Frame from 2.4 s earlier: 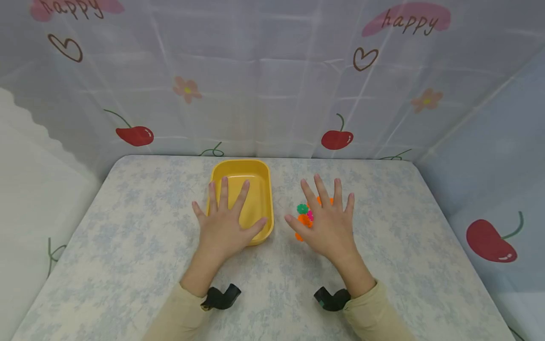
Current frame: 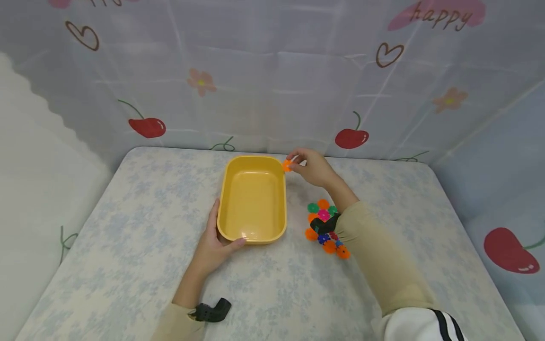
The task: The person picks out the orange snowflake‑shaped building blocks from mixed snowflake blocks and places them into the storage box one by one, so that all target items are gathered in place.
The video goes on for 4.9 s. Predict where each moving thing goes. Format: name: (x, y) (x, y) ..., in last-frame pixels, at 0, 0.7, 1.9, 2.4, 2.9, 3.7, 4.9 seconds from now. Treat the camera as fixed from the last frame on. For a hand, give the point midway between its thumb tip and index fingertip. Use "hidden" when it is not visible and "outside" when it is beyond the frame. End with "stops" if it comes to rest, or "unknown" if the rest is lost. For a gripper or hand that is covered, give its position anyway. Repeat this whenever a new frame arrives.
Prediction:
orange snowflake block: (287, 166) (244, 176) stops
orange snowflake block: (344, 205) (344, 205) (344, 205) (344, 205) (345, 204) (280, 180) (244, 193)
right hand: (291, 164) (247, 173) (294, 164) (344, 199) (349, 204) (283, 179) (247, 192)

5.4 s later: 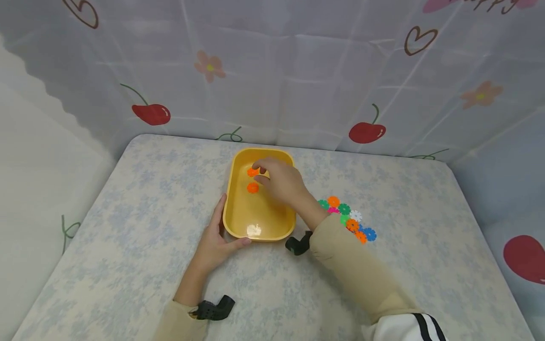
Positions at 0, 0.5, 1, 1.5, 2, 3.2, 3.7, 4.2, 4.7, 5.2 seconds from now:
orange snowflake block: (334, 202) (334, 202) (334, 202) (334, 200) (327, 187) (244, 197) stops
right hand: (258, 176) (313, 178) (334, 199) (336, 202) (326, 186) (244, 198) (248, 185) (320, 182) (350, 215) (356, 221)

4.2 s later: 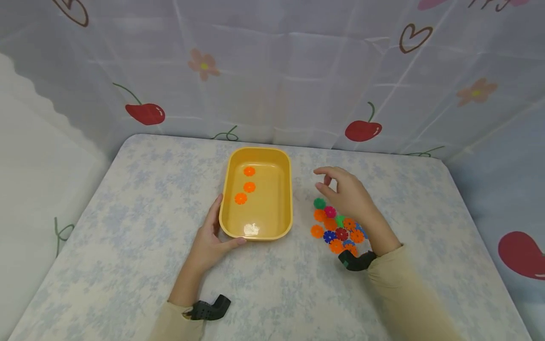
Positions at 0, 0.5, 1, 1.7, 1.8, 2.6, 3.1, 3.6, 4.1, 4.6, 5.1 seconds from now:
orange snowflake block: (349, 224) (349, 224) (352, 221) (350, 214) (344, 210) (261, 195) (251, 206) stops
right hand: (316, 180) (347, 214) (353, 220) (349, 214) (344, 210) (261, 196) (251, 205) (253, 199) (310, 197) (320, 216) (322, 206)

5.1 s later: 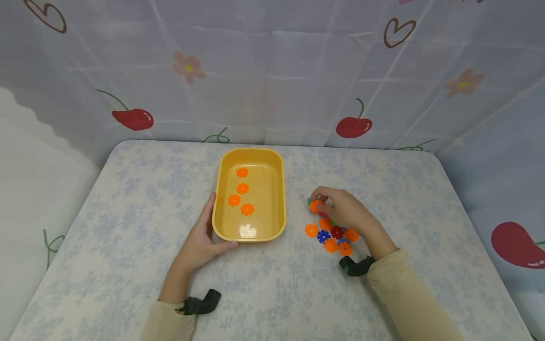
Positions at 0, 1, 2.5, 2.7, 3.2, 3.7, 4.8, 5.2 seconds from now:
orange snowflake block: (316, 206) (237, 223) (234, 229) stops
orange snowflake block: (311, 230) (311, 230) (311, 231) (312, 231) (307, 206) (272, 174) (261, 178) (263, 178)
right hand: (315, 205) (237, 223) (312, 233) (314, 233) (307, 205) (274, 175) (263, 173) (301, 162)

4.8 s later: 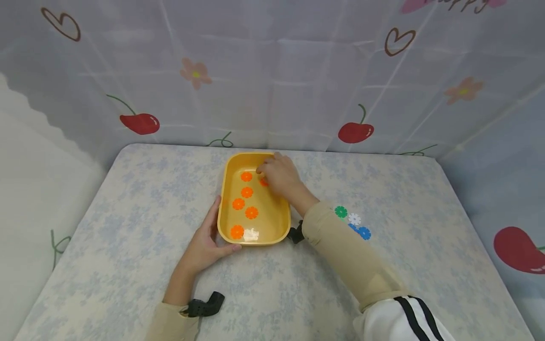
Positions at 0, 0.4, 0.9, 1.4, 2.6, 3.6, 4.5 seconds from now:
orange snowflake block: (327, 227) (327, 227) (327, 227) (328, 226) (276, 184) (260, 197) (262, 197)
right hand: (266, 177) (303, 165) (334, 214) (333, 227) (278, 186) (260, 195) (350, 210)

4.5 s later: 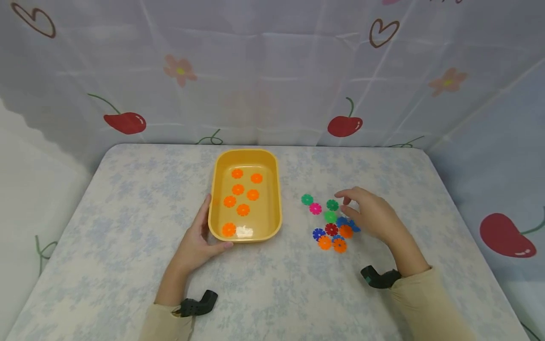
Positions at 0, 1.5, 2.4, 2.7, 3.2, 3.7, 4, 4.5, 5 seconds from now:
orange snowflake block: (346, 231) (284, 190) (244, 224) stops
orange snowflake block: (324, 242) (324, 242) (324, 242) (324, 242) (324, 242) (324, 242) (323, 242) (307, 216) (267, 200)
right hand: (340, 204) (287, 191) (245, 225) (247, 214) (317, 207) (328, 245) (328, 243) (311, 216) (269, 201)

